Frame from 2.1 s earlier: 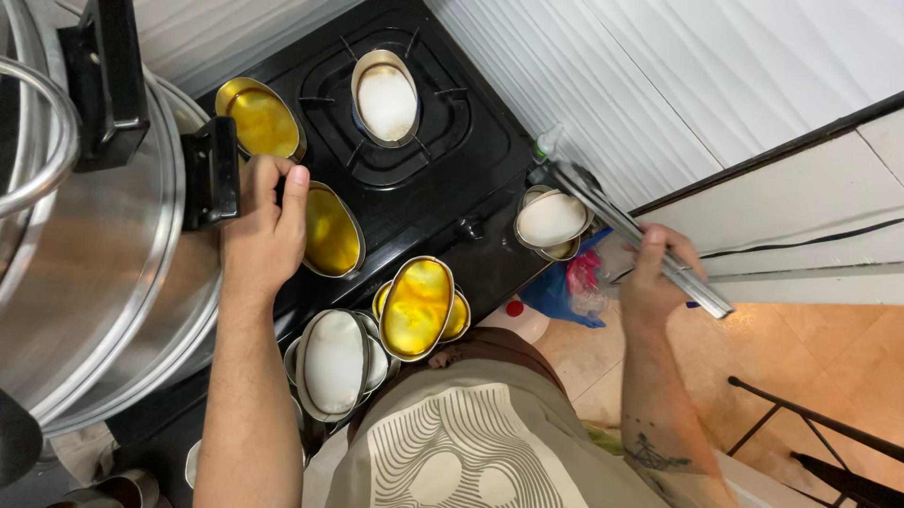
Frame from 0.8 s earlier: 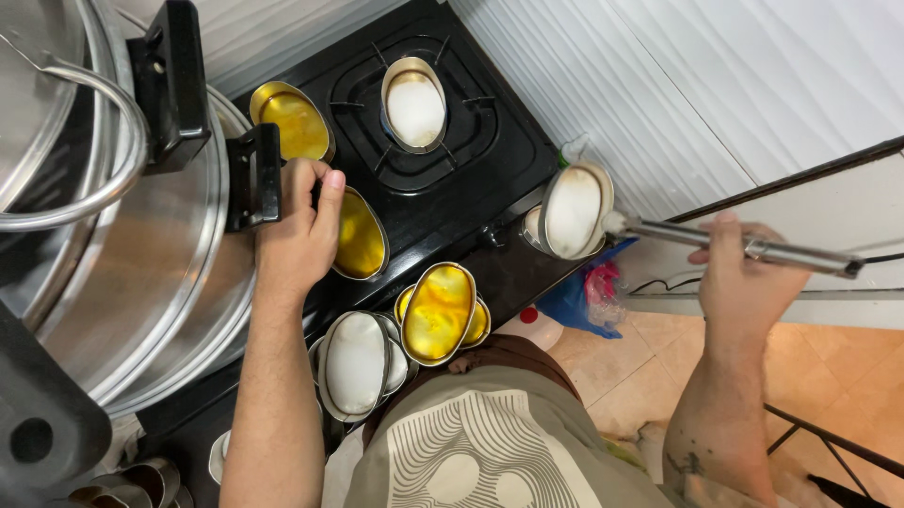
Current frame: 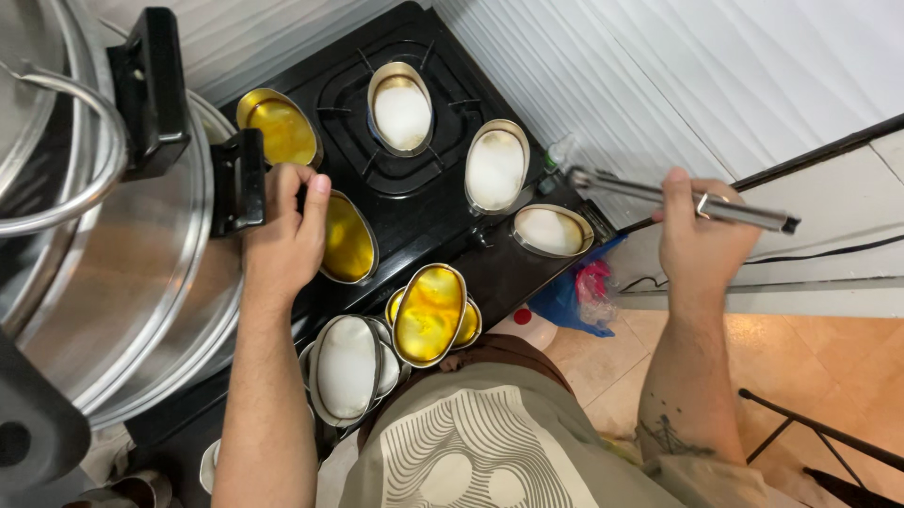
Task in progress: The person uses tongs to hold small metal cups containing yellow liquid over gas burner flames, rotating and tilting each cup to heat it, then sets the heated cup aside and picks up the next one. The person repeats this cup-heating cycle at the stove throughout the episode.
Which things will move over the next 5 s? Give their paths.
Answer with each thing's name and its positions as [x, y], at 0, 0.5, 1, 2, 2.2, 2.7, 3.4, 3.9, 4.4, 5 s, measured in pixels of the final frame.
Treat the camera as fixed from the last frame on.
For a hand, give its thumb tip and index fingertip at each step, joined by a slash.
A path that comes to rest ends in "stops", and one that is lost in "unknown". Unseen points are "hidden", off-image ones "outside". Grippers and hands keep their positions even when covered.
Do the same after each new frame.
metal tongs: [681, 199] [667, 249] [690, 264] [616, 149] [638, 155] [576, 101] [489, 84] [478, 78] [460, 22] [461, 45]
oval metal cup with browned-edge sugar: [552, 230] [567, 231] [570, 246] [481, 169] [478, 170] stops
oval metal cup with melting sugar: [400, 109] [400, 109] [400, 109] [400, 109] [400, 109] [400, 109] [396, 111] [397, 108] [389, 116] [392, 129]
right hand: [676, 172]/[670, 188] [664, 233]/[665, 246] [686, 244]/[680, 252] [602, 121]/[610, 148] [627, 125]/[631, 152] [576, 84]/[576, 88] [471, 67]/[484, 79] [461, 57]/[472, 79] [443, 3]/[458, 39] [444, 25]/[461, 61]

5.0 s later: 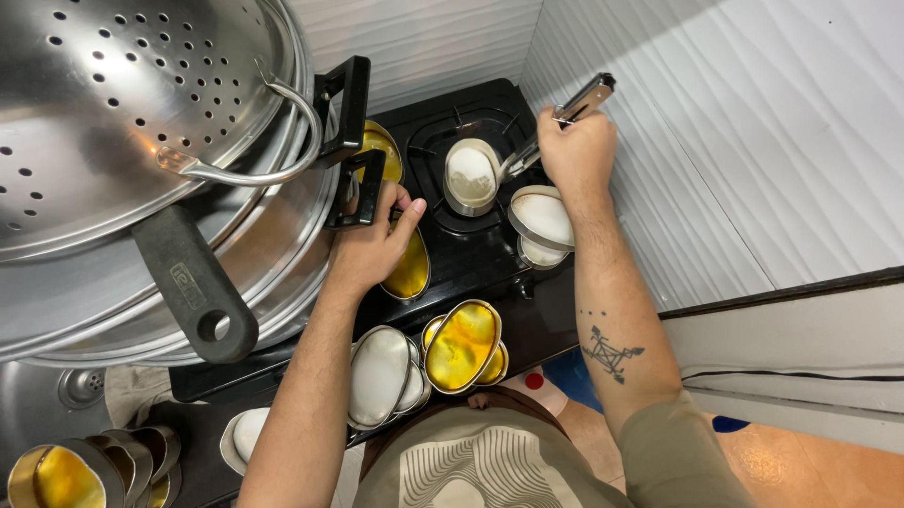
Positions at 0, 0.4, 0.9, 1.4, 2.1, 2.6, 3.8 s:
metal tongs: [558, 124] [566, 168] [568, 144] [555, 128] [557, 142] [645, 238] [651, 350]
oval metal cup with melting sugar: [472, 176] [486, 125] [478, 166] [476, 173] stops
left hand: [421, 206]/[404, 208] [420, 206]/[403, 208] [423, 206]/[405, 207] [420, 205]/[403, 207] [420, 206]/[403, 209] [420, 211]/[402, 211] [471, 404]/[471, 424]
right hand: [549, 107]/[554, 136] [561, 146]/[562, 158] [562, 121]/[564, 143] [543, 113]/[547, 142] [542, 121]/[552, 144] [659, 215]/[642, 230] [655, 332]/[644, 339]

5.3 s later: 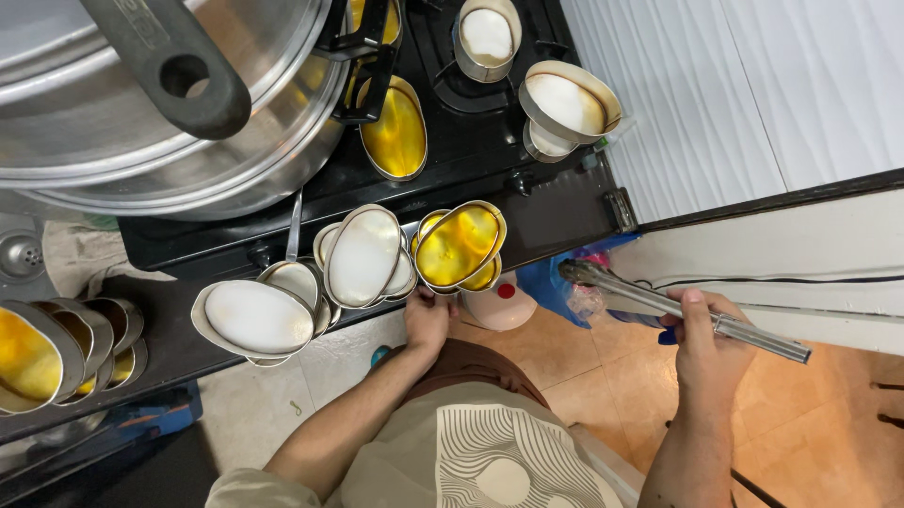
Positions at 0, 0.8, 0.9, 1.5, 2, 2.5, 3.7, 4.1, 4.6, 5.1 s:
metal tongs: [684, 310] [667, 355] [666, 362] [658, 377] [625, 382] [526, 387] [473, 394] [509, 323] [498, 323] [483, 328]
stack of oval cups with yellow caramel: [459, 247] [470, 282] [477, 290] [475, 316] [423, 378] [282, 453] [135, 342] [139, 335] stops
left hand: [444, 285]/[439, 292] [444, 305]/[434, 290] [444, 311]/[435, 295] [441, 332]/[436, 316] [387, 385]/[387, 371] [270, 487]/[273, 477] [157, 389]/[159, 386] [237, 364]/[242, 347] [254, 357]/[259, 327] [207, 351]/[253, 319]
right hand: [691, 291]/[677, 295] [671, 337]/[661, 338] [672, 344]/[662, 344] [658, 357]/[650, 356] [611, 358]/[605, 363] [524, 368]/[521, 365] [464, 385]/[462, 367] [508, 307]/[507, 305] [502, 310]/[495, 308] [476, 317]/[475, 314]

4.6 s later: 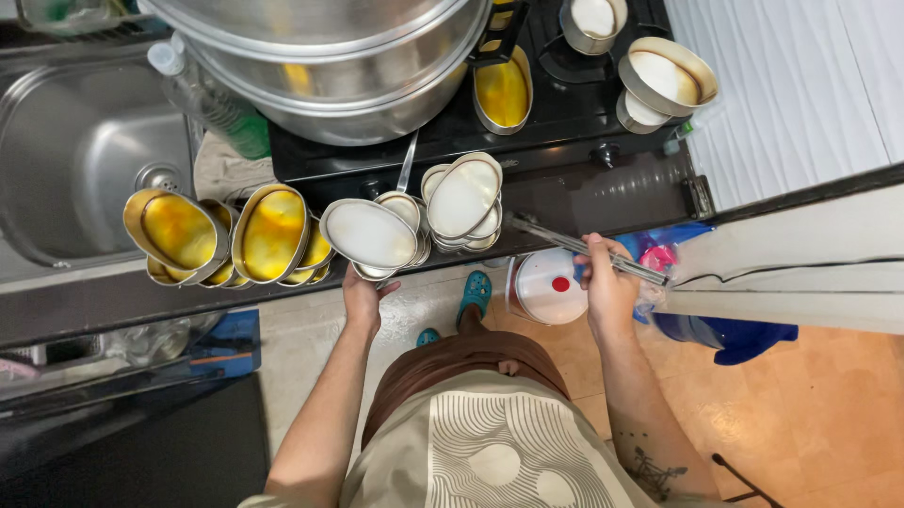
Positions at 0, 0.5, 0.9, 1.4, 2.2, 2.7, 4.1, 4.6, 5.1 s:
metal tongs: [589, 251] [574, 255] [588, 252] [621, 254] [654, 258] [660, 260] [633, 234] [627, 243] [639, 256]
stack of oval cups with white sugar: [371, 234] [374, 234] [396, 236] [437, 224] [456, 218] [462, 212] stops
stack of oval cups with white sugar: [463, 199] [463, 199] [483, 193] [522, 192] [538, 187] stops
tall stack of oval cups with yellow caramel: [178, 234] [178, 234] [178, 234] [178, 234] [178, 234] [178, 234] [155, 257] stops
left hand: [367, 262]/[372, 239] [338, 244]/[368, 232] [355, 245]/[386, 232] [398, 226]/[429, 222] [414, 221]/[426, 213] [405, 221]/[401, 218] [164, 298]/[161, 295] [163, 307]/[163, 314] [282, 281]/[263, 275]
right hand: [596, 237]/[586, 239] [570, 243]/[567, 245] [582, 239]/[579, 241] [615, 236]/[612, 240] [653, 242]/[651, 244] [665, 246]/[657, 249] [661, 236]/[646, 231] [656, 244]/[641, 240] [666, 254]/[653, 251]

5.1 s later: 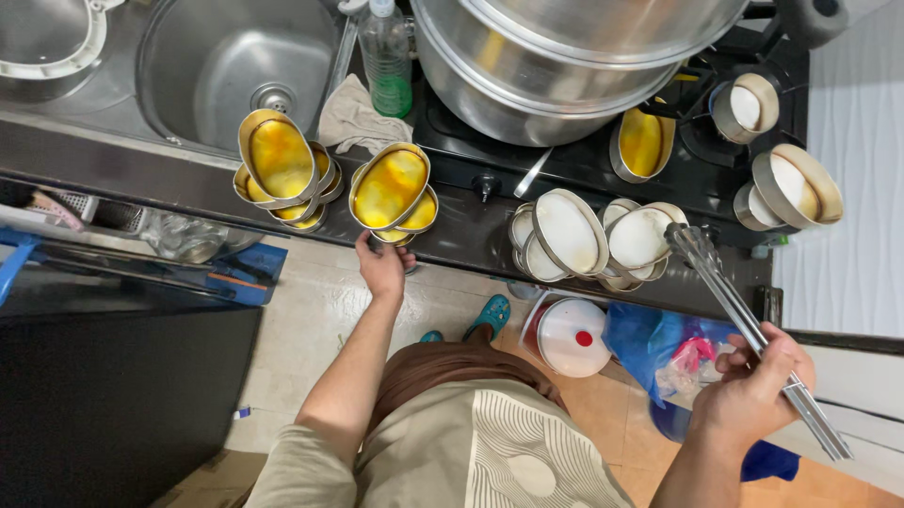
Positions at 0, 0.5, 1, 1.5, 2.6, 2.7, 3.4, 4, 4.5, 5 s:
metal tongs: [756, 339] [765, 363] [728, 319] [735, 284] outside outside outside outside outside [894, 128]
oval metal cup with melting sugar: [744, 107] [744, 107] [744, 107] [744, 107] [744, 107] [744, 107] [746, 106] [743, 109] [809, 59] [786, 62]
stack of oval cups with yellow caramel: [391, 189] [363, 187] stops
stack of oval cups with white sugar: [565, 234] [565, 234] [565, 234] [560, 225] [710, 190] stops
left hand: [390, 233]/[372, 221] [374, 223]/[362, 215] [489, 245]/[498, 254] [511, 206]/[532, 224] [650, 142]/[645, 133] [676, 141]/[676, 135] [764, 118]/[763, 115] [787, 73]/[748, 91] stops
right hand: [789, 346]/[771, 338] [793, 368]/[780, 360] [735, 306]/[729, 310] [731, 270]/[724, 271] outside outside outside outside outside [897, 120]/[899, 114]

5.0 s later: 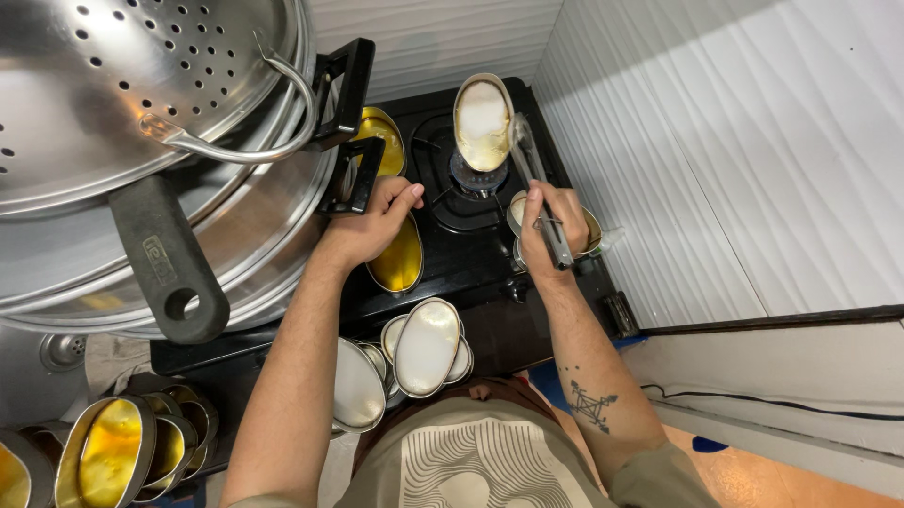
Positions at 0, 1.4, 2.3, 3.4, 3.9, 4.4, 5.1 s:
metal tongs: [541, 195] [545, 193] [583, 182] [567, 181] [565, 182] [567, 182] [591, 353]
oval metal cup with melting sugar: [483, 123] [492, 130] [491, 140] [490, 147] [486, 147] [487, 146] [494, 149]
right hand: [538, 187]/[538, 181] [541, 186]/[542, 183] [585, 168]/[584, 169] [559, 161]/[559, 173] [558, 163]/[557, 174] [561, 164]/[563, 171] [564, 369]/[556, 359]

